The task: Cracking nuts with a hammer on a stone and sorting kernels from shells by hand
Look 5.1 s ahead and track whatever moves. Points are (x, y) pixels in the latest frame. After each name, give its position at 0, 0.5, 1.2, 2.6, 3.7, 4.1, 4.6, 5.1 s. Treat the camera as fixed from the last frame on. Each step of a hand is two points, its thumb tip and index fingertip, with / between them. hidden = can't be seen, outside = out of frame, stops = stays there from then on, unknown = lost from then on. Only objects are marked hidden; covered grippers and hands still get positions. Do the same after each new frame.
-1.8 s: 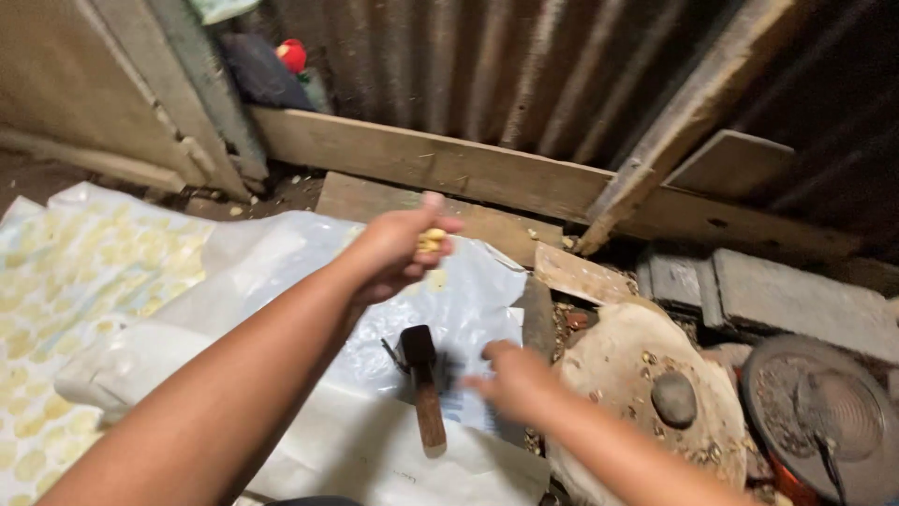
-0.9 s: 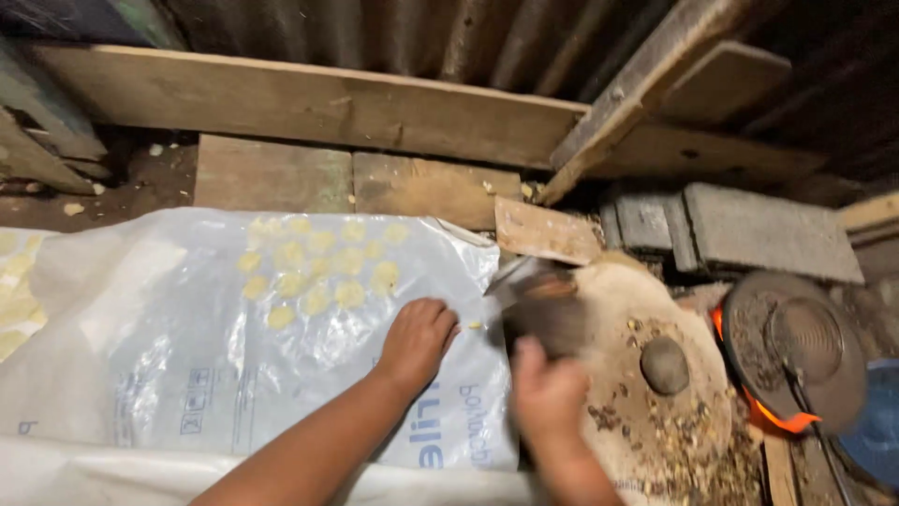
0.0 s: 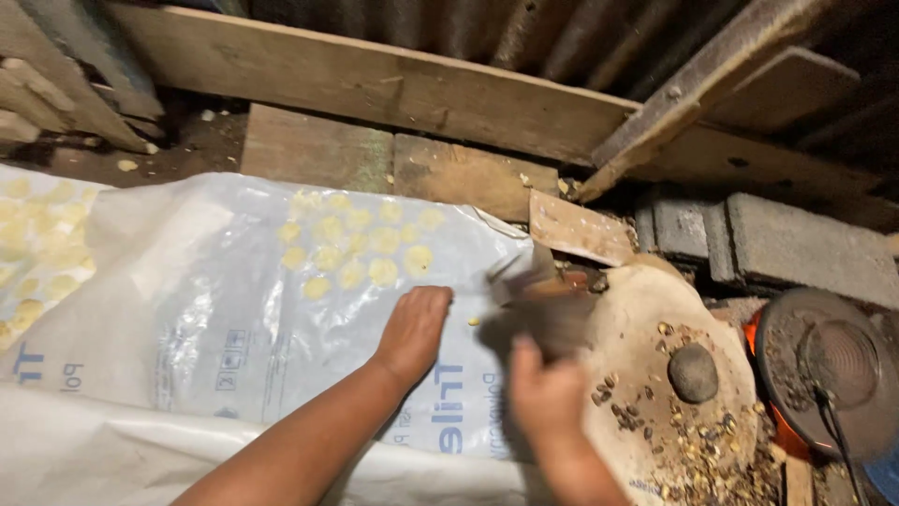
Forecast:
hammer with wooden handle: (545, 323) (486, 321) (582, 247) (542, 257) (469, 305) (465, 326) (459, 281) (454, 291)
left hand: (449, 312)/(453, 294) (406, 325)/(413, 308) (458, 292)/(455, 290) (441, 314)/(435, 313) (431, 360)/(414, 314) (399, 326)/(406, 308) (399, 294)/(402, 272) (395, 323)/(402, 310)
right hand: (515, 340)/(523, 368) (486, 343)/(499, 342) (565, 282)/(571, 269) (527, 288)/(535, 305) (462, 327)/(490, 333) (462, 355)/(489, 346) (460, 307)/(472, 310) (447, 320)/(476, 316)

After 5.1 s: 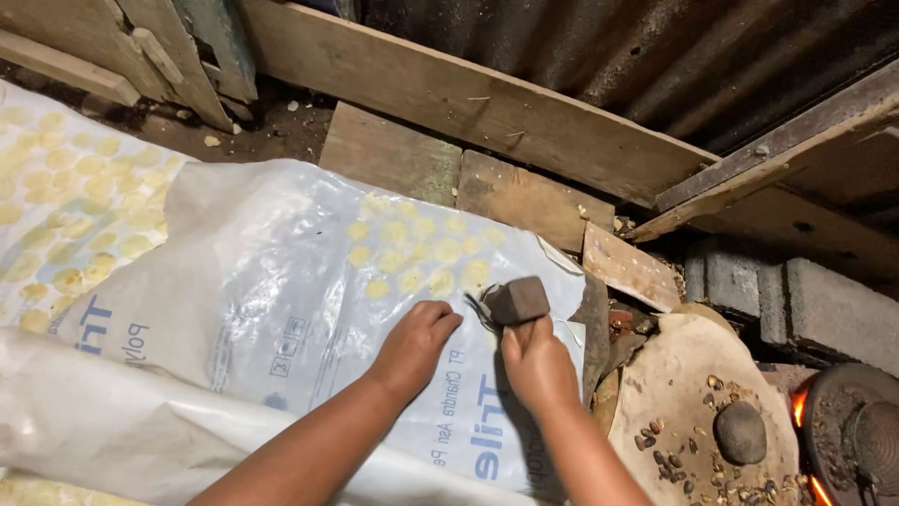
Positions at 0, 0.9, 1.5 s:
hammer with wooden handle: (518, 309) (518, 310) (502, 290)
left hand: (451, 331)/(459, 320) (415, 342)/(423, 325) (437, 305)/(437, 295)
right hand: (505, 337)/(531, 338) (510, 342)/(530, 339) (495, 321)/(499, 322)

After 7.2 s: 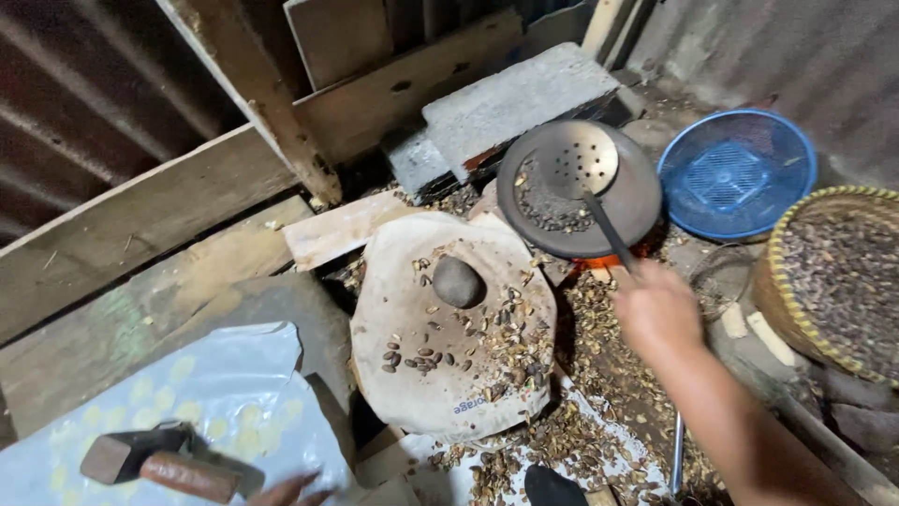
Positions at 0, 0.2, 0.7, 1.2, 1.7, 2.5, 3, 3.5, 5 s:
round grey stone: (457, 281) (457, 281) (449, 275) (492, 322) (464, 332) (452, 329) (428, 343) (442, 322) (463, 341)
left hand: (320, 483)/(312, 451) (362, 414)/(368, 374) (459, 365)/(454, 347) (468, 353)/(452, 334) (441, 351)/(435, 339) (424, 352)/(418, 338) (426, 355)/(411, 335) (419, 345)/(415, 342) (432, 345)/(425, 341)
right hand: (607, 288)/(609, 280) (479, 341)/(459, 324) (446, 302)/(435, 271) (492, 336)/(488, 304) (465, 345)/(465, 316) (455, 349)/(455, 316) (434, 353)/(427, 323) (440, 338)/(442, 308) (471, 360)/(460, 330)

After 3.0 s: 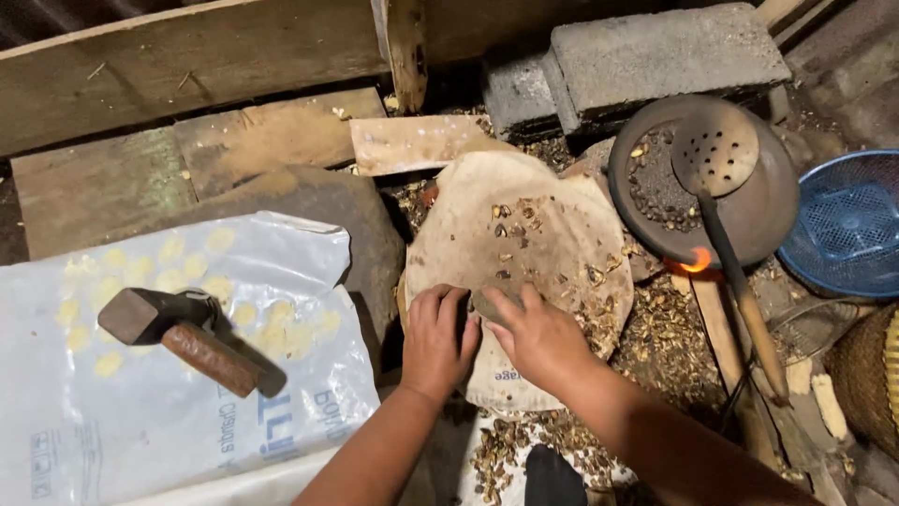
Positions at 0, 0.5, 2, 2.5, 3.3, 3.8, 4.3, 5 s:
round grey stone: (496, 306) (511, 287) (531, 315) (505, 291) (497, 294) (509, 287) (489, 302) (509, 300)
right hand: (495, 318)/(493, 282) (501, 302)/(509, 269) (530, 336)/(524, 300) (505, 305)/(502, 268) (499, 314)/(494, 279) (503, 304)/(511, 273) (493, 317)/(486, 279) (509, 314)/(503, 280)

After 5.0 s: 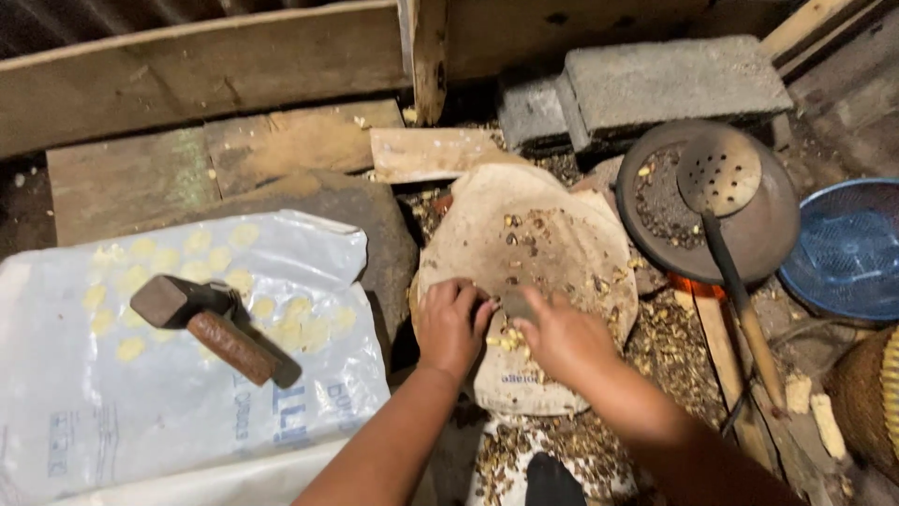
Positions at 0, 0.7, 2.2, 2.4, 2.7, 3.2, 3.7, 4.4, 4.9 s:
round grey stone: (520, 305) (501, 292) (536, 298) (520, 277) (509, 275) (509, 292) (492, 272) (534, 279) (539, 275)
left hand: (491, 306)/(479, 300) (466, 305)/(469, 295) (489, 296)/(485, 258) (470, 306)/(464, 288) (474, 305)/(471, 297) (462, 302)/(454, 278) (468, 305)/(461, 287) (469, 307)/(476, 288) (472, 321)/(463, 319)
right hand: (518, 319)/(513, 287) (498, 306)/(507, 277) (535, 313)/(542, 280) (518, 295)/(520, 261) (504, 295)/(508, 260) (506, 310)/(502, 276) (491, 291)/(494, 261) (551, 310)/(547, 279) (675, 322)/(671, 300)

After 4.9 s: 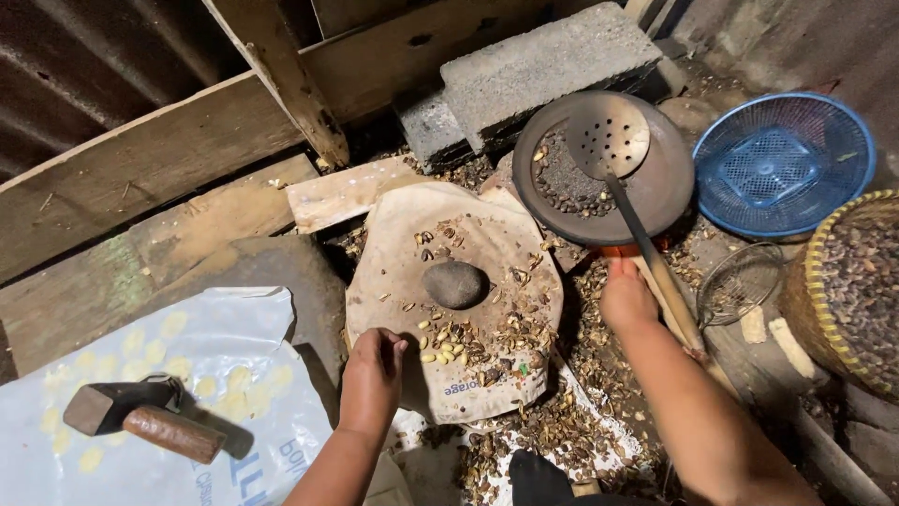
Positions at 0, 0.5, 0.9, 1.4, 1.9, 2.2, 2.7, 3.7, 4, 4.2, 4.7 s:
handful of pale yellow kernels: (445, 349) (445, 349) (445, 349) (445, 349) (445, 349) (445, 349) (445, 349) hidden hidden hidden (391, 346)
left hand: (402, 344)/(393, 344) (365, 329)/(376, 324) (436, 342)/(437, 336) (450, 337)/(445, 332) (386, 327)/(396, 341) (387, 332)/(402, 351) (412, 340)/(418, 349) (423, 319)/(421, 315) (430, 348)/(428, 339) (426, 348)/(427, 338) (377, 324)/(391, 323)
right hand: (617, 289)/(610, 269) (496, 345)/(492, 346) (478, 347)/(476, 335) (501, 333)/(487, 331) (443, 336)/(441, 334) (455, 335)/(451, 337) (460, 341)/(458, 338) (474, 334)/(467, 327) (466, 364)/(464, 351) (469, 365)/(466, 351) (443, 370)/(442, 367)

